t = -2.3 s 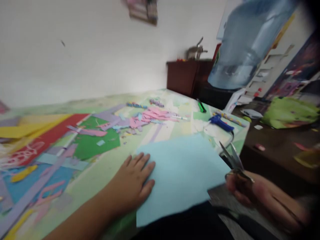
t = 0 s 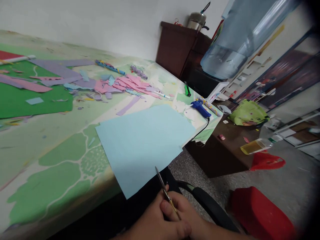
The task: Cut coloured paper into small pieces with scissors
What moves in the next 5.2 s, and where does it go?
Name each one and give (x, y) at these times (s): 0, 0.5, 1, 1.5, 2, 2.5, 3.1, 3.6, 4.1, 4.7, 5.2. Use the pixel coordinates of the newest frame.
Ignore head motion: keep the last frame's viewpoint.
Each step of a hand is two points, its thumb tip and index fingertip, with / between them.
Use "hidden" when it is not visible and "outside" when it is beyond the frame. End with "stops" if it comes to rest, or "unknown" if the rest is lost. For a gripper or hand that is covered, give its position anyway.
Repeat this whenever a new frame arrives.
gold-handled scissors: (168, 197) (167, 196) (163, 195) (163, 194) (162, 196) (166, 192) (163, 196) (159, 202) (163, 200) (166, 205) (165, 206)
left hand: (185, 230)/(176, 194) (182, 226)/(168, 182) (176, 215)/(165, 181) (177, 221)/(171, 187) (180, 224)/(174, 190) (172, 199)/(173, 187) (164, 198)/(166, 192) (130, 172)/(138, 181) (144, 170)/(155, 181) (146, 166)/(156, 167) (144, 167)/(154, 168)
right hand: (161, 207)/(162, 209) (167, 223)/(158, 215) (172, 212)/(162, 191) (188, 236)/(165, 177) outside/(159, 182) outside/(160, 177) outside/(156, 184) outside/(151, 195) outside/(154, 192) outside/(154, 197) outside/(156, 201)

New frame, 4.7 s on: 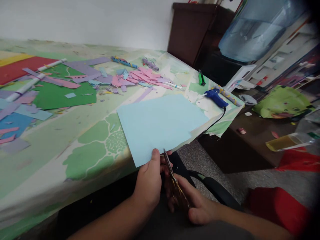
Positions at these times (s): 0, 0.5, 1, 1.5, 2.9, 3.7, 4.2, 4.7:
light blue paper sheet: (160, 124) (160, 126) (159, 127) (160, 126) (156, 123) (159, 117) (160, 121) hidden
gold-handled scissors: (175, 182) (174, 183) (175, 186) (174, 183) (214, 153) (201, 176) (188, 182) (172, 195)
left hand: (157, 149)/(167, 151) (155, 150)/(165, 152) (156, 152)/(162, 152) (156, 150)/(163, 150) (183, 142)/(185, 145) (171, 140)/(174, 150) (171, 144)/(171, 149) unknown
right hand: (199, 221)/(165, 176) (198, 219)/(166, 179) (199, 225)/(165, 180) (190, 221)/(166, 179) (227, 167)/(207, 151) (225, 199)/(188, 176) (190, 187)/(173, 182) (194, 237)/(158, 194)

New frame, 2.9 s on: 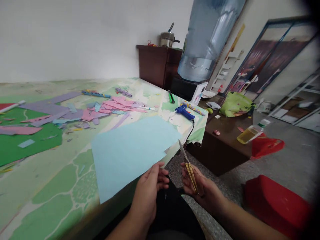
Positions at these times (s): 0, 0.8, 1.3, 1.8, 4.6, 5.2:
light blue paper sheet: (133, 150) (135, 142) (137, 145) hidden (146, 156) (146, 156)
gold-handled scissors: (189, 167) (180, 195) (174, 205) (154, 231) outside outside
left hand: (160, 164)/(163, 165) (147, 166)/(153, 175) (148, 169)/(149, 175) unknown
right hand: (200, 177)/(184, 165) (201, 214)/(170, 200) (175, 211)/(160, 210) outside/(141, 235) outside/(150, 222) outside/(148, 235)

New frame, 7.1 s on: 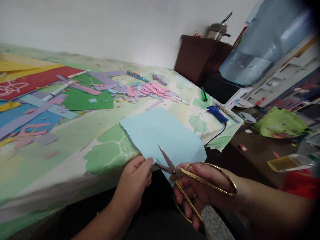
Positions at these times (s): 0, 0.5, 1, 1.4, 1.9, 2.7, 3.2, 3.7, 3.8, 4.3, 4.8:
light blue paper sheet: (163, 137) (161, 133) (169, 130) stops
gold-handled scissors: (179, 173) (164, 161) (159, 158) (157, 159) (163, 157) (175, 176) (174, 167) (173, 161) (174, 160) (172, 157) (172, 158)
left hand: (155, 157)/(150, 170) (153, 155)/(148, 169) (166, 180)/(167, 165) (161, 173)/(166, 171) (162, 176)/(166, 176) (178, 197)/(180, 204) (178, 187)/(178, 190) (179, 180)/(181, 183) (178, 178)/(181, 181) (178, 174)/(181, 179) (179, 168)/(180, 176)
right hand: (190, 165)/(176, 187) (178, 152)/(160, 169) (170, 149)/(153, 165) (165, 166)/(160, 167) (177, 170)/(172, 153) (193, 176)/(185, 170) (195, 168)/(185, 163) (191, 166)/(183, 159) (191, 165)/(183, 160) (188, 161)/(181, 162) (181, 162)/(178, 164)

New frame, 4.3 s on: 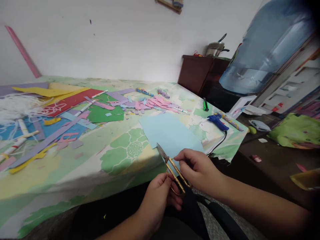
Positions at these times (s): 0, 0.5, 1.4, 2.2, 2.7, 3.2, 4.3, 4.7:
light blue paper sheet: (170, 135) (170, 135) (170, 135) (170, 135) (170, 135) (170, 135) (174, 126) (171, 122)
gold-handled scissors: (168, 161) (168, 162) (163, 155) (167, 149) (168, 145) (172, 144) (181, 136) (167, 132)
left hand: (174, 177)/(176, 181) (175, 171)/(176, 179) (171, 168)/(173, 176) (174, 162)/(178, 166) (175, 159)/(178, 161) (176, 154)/(181, 159) (158, 134)/(155, 139) (154, 135)/(154, 140)
right hand: (180, 164)/(175, 165) (176, 165)/(173, 167) (175, 157)/(172, 156) (178, 147)/(177, 146) (178, 145)/(177, 144) (183, 140)/(179, 147) (184, 127)/(179, 145) (170, 123)/(163, 142)

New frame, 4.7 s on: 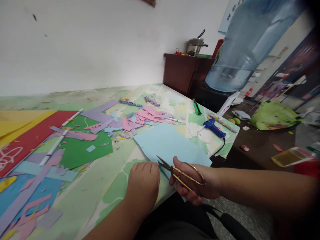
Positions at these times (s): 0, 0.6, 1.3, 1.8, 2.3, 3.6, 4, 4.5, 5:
light blue paper sheet: (171, 147) (168, 147) (163, 145) (165, 144) (163, 142) hidden hidden hidden hidden
gold-handled scissors: (173, 170) (166, 168) (157, 165) (160, 167) (161, 164) (173, 148) (164, 158) (149, 182) hidden
left hand: (156, 170)/(156, 174) (157, 174)/(159, 171) (154, 172)/(156, 169) (143, 167)/(140, 159) (135, 155)/(130, 153) (174, 69)/(172, 71) unknown

